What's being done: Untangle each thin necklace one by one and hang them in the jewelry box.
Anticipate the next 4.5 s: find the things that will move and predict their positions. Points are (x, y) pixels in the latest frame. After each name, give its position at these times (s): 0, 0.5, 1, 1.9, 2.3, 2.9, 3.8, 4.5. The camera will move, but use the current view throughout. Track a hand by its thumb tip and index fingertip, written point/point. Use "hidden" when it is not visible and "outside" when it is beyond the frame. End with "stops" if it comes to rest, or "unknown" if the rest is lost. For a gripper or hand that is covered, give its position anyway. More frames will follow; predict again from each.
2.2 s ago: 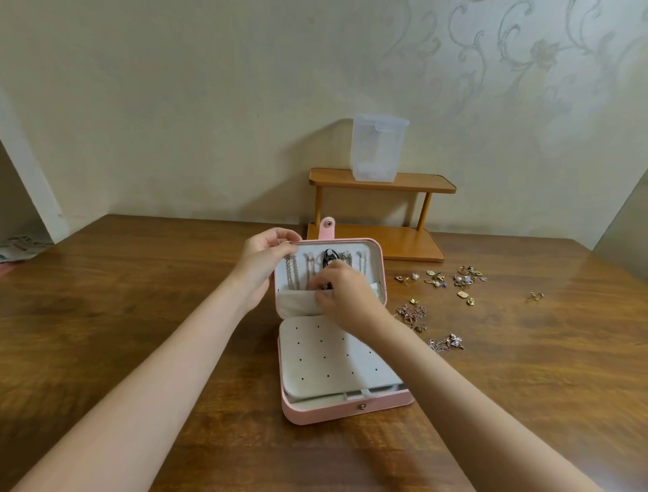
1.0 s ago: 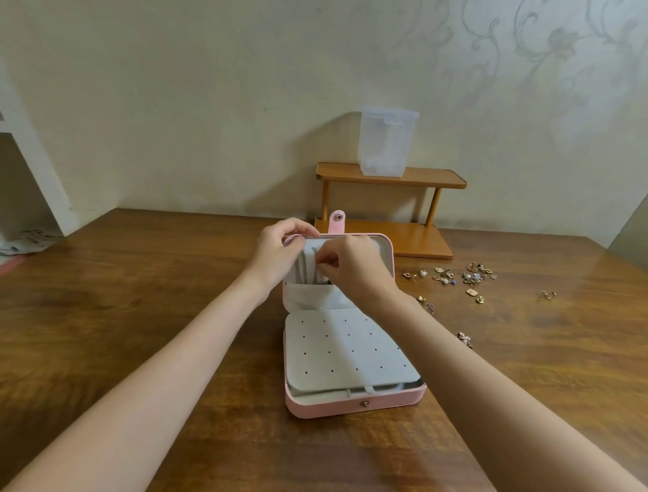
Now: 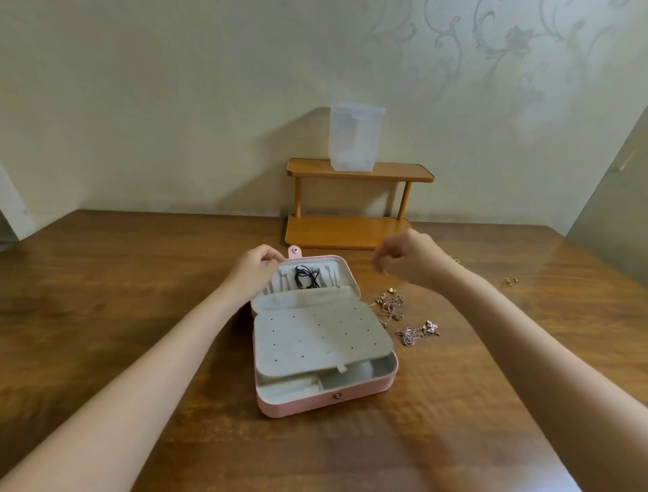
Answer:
pink jewelry box: (316, 327) (337, 334) stops
thin necklace with pendant: (417, 333) (437, 340) (563, 285) (557, 290) (530, 291) (541, 313) (520, 322) (532, 282)
left hand: (276, 258)/(285, 259) (323, 238)/(335, 237) (441, 261)/(442, 250) (438, 265)/(441, 260) (441, 270)/(434, 259) (433, 275)/(438, 275) (428, 297)/(427, 297) (425, 252)/(427, 246)
right hand: (384, 258)/(371, 267) (411, 330)/(409, 328) (438, 250)/(439, 252) (446, 265)/(443, 257) (433, 263)/(438, 254) (435, 270)/(436, 260) (432, 286)/(436, 263) (425, 268)/(430, 264)

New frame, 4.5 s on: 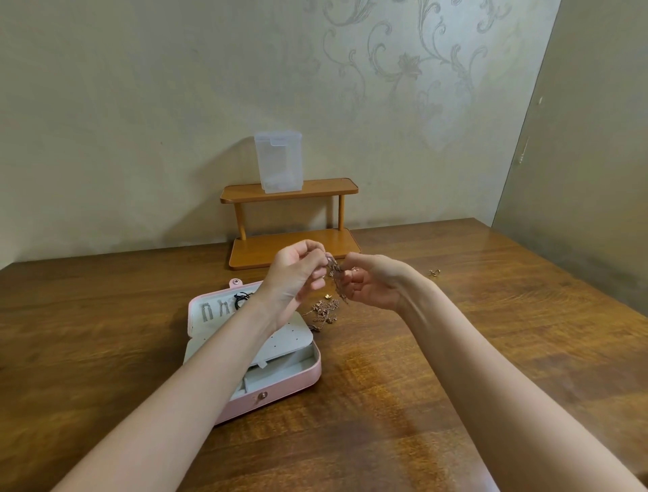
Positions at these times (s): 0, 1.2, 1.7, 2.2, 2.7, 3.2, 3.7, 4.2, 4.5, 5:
thin necklace with pendant: (335, 275) (350, 285) (341, 284) (336, 284) (329, 283) (326, 269) (327, 286) (331, 281) (334, 287) (331, 281)
left hand: (329, 258)/(328, 253) (355, 269)/(355, 266) (339, 263)/(346, 259) (339, 269)/(343, 262) (331, 263)/(337, 255) (326, 244)/(323, 233) (327, 263)/(330, 264) (330, 262)/(334, 263) (328, 276)/(332, 278) (324, 259)/(326, 262)
right hand: (337, 272)/(339, 269) (353, 264)/(355, 258) (343, 269)/(349, 259) (346, 257)/(346, 253) (332, 269)/(330, 274) (328, 249)/(327, 248) (329, 262)/(330, 271) (335, 259)/(339, 260) (336, 266)/(341, 249) (337, 268)/(333, 273)

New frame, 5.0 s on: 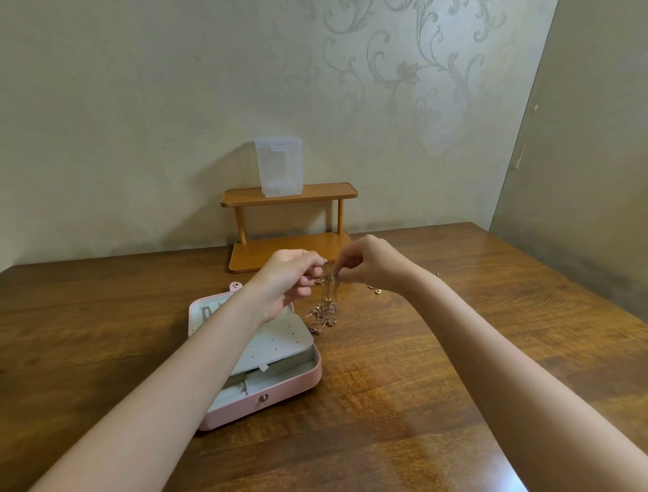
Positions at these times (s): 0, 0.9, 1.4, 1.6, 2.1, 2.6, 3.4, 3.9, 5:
thin necklace with pendant: (331, 284) (323, 287) (336, 285) (322, 274) (315, 260) (331, 281) (341, 276) (346, 271) (346, 227)
left hand: (325, 262)/(327, 266) (332, 244)/(340, 231) (320, 256)/(326, 250) (312, 245)/(319, 236) (315, 227)/(321, 217) (333, 278)/(337, 267) (321, 278)/(323, 278) (328, 269)/(337, 268) (317, 261)/(329, 267)
right hand: (337, 272)/(334, 276) (324, 277)/(317, 277) (332, 266)/(328, 271) (319, 278)/(319, 281) (314, 281)/(317, 272) (329, 272)/(326, 273) (347, 267)/(346, 278) (341, 261)/(339, 263) (368, 184)/(360, 180)

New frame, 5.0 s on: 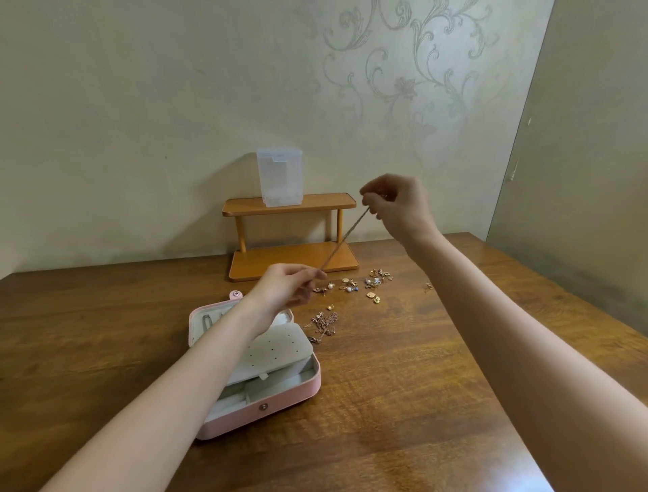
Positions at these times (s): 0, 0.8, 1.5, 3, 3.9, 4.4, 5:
pink jewelry box: (259, 356) (259, 356) (259, 356) (259, 356) (246, 347) stops
thin necklace with pendant: (345, 237) (308, 266) (311, 273) (254, 271) (214, 293) (214, 295) (222, 294)
left hand: (317, 270)/(328, 276) (275, 225)/(281, 226) (283, 213)/(294, 213) (197, 316)/(189, 305) (216, 322)/(212, 321) (215, 321)/(212, 319) (217, 303)/(214, 301)
right hand: (367, 196)/(359, 192) (347, 306)/(345, 310) (289, 203)/(288, 225) (240, 240)/(240, 252) (215, 256)/(215, 269) (212, 261)/(212, 274) (212, 266)/(212, 274)

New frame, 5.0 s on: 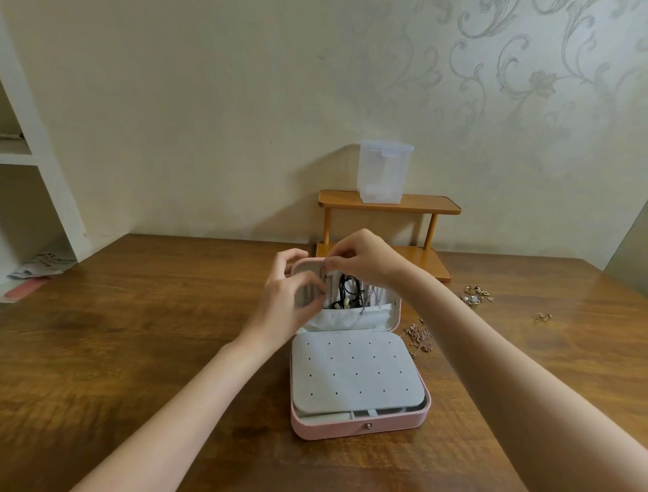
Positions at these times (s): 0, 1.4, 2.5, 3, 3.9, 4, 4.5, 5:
left hand: (321, 296)/(320, 294) (327, 271)/(317, 263) (312, 278)/(314, 264) (318, 276)/(323, 260) (322, 272)/(335, 263) (321, 271)/(335, 262) (321, 270)/(333, 266) (318, 270)/(329, 265)
right hand: (323, 259)/(320, 267) (344, 270)/(355, 261) (322, 260)/(335, 273) (341, 267)/(352, 283) (336, 257)/(337, 266) (342, 254)/(338, 261) (351, 283)/(339, 282) (327, 306)/(330, 299)

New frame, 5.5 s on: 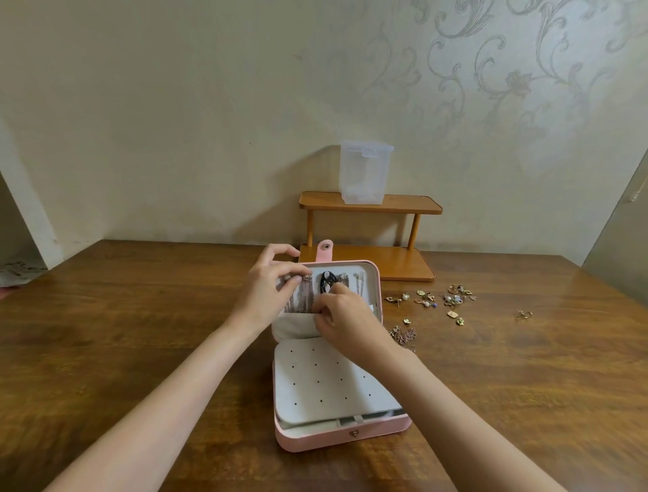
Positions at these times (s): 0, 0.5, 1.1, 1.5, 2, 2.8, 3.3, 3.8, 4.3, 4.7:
pink jewelry box: (332, 354) (336, 364) (374, 372) stops
thin necklace with pendant: (308, 294) (297, 319) stops
thin rose-gold necklace: (403, 336) (403, 336) (436, 342) (472, 308) (498, 344) (477, 345) (480, 337) (492, 338) (474, 326) (466, 311)
small metal earring: hidden hidden hidden hidden (511, 309) (509, 373) (516, 374) stops
left hand: (296, 273)/(308, 268) (295, 301)/(301, 302) (375, 279)/(389, 276) (469, 311)/(470, 304) (485, 338)/(489, 346) (467, 346)/(468, 340) (466, 335)/(461, 328) (467, 325)/(463, 317) (463, 313)/(460, 307) (458, 298)/(459, 285)
right hand: (319, 305)/(316, 306) (409, 305)/(406, 310) (431, 320)/(437, 329) (480, 281)/(475, 294) (485, 307)/(487, 316) (482, 363)/(484, 361) (469, 323)/(474, 320) (478, 322)/(476, 319) (468, 319)/(464, 308) (465, 303)/(465, 294)

